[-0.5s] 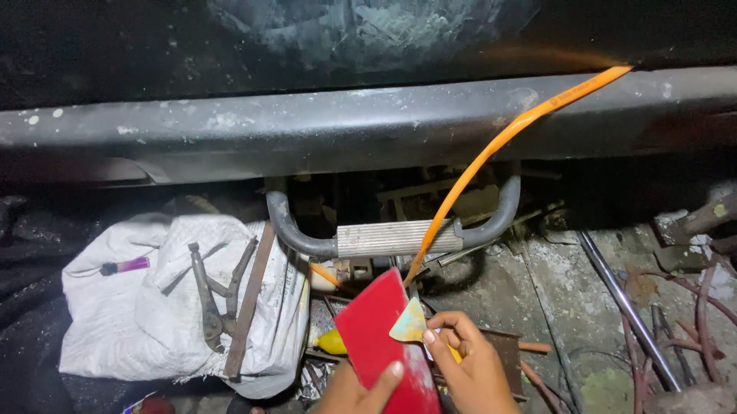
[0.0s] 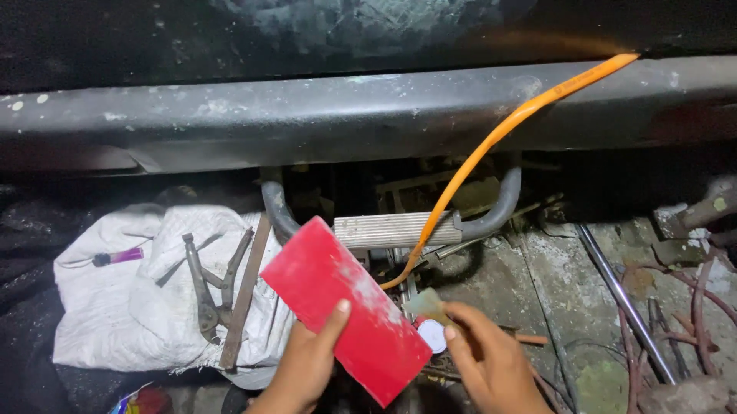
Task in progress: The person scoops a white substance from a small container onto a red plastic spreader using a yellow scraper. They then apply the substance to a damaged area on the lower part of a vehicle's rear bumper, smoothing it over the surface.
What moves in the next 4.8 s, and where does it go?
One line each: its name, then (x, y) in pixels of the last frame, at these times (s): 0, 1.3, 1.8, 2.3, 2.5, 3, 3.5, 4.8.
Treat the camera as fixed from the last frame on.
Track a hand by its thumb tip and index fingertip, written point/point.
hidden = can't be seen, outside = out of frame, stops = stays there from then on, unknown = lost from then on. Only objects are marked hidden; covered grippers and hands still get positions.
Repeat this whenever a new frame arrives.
red plastic spreader board: (347, 310) (357, 322) (360, 324) (369, 324) (356, 313) (313, 260) (305, 225) (310, 222)
yellow scraper: (435, 314) (405, 323) (402, 322) (412, 305) (438, 300) (446, 269) (459, 89) (452, 32)
left hand: (345, 305)/(355, 304) (366, 322)/(370, 312) (373, 327)/(370, 319) (381, 334)/(386, 325) (359, 307)/(362, 313) (307, 255)/(320, 253) (304, 232)/(307, 222) (310, 225)/(312, 215)
right hand: (449, 329)/(439, 307) (417, 345)/(402, 319) (414, 340)/(399, 315) (419, 323)/(409, 304) (437, 309)/(431, 290) (453, 278)/(446, 285) (464, 99)/(457, 112) (453, 35)/(441, 58)

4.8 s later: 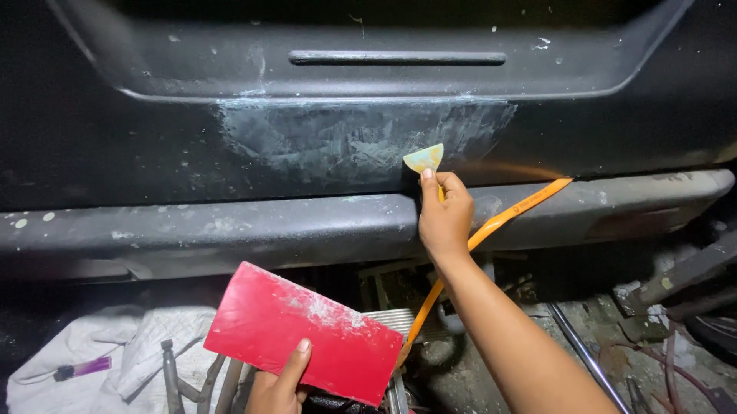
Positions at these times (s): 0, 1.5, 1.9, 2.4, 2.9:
red plastic spreader board: (304, 335) (309, 333) (292, 339) (344, 385) outside
yellow scraper: (428, 168) (378, 161) (404, 167) (462, 380) outside
left hand: (306, 341)/(305, 326) (310, 341)/(322, 330) (293, 344)/(302, 327) (340, 374)/(343, 363) (367, 413)/(372, 391)
right hand: (429, 172)/(420, 186) (380, 166)/(376, 188) (402, 178)/(384, 188) (470, 394)/(454, 383) outside/(426, 406)

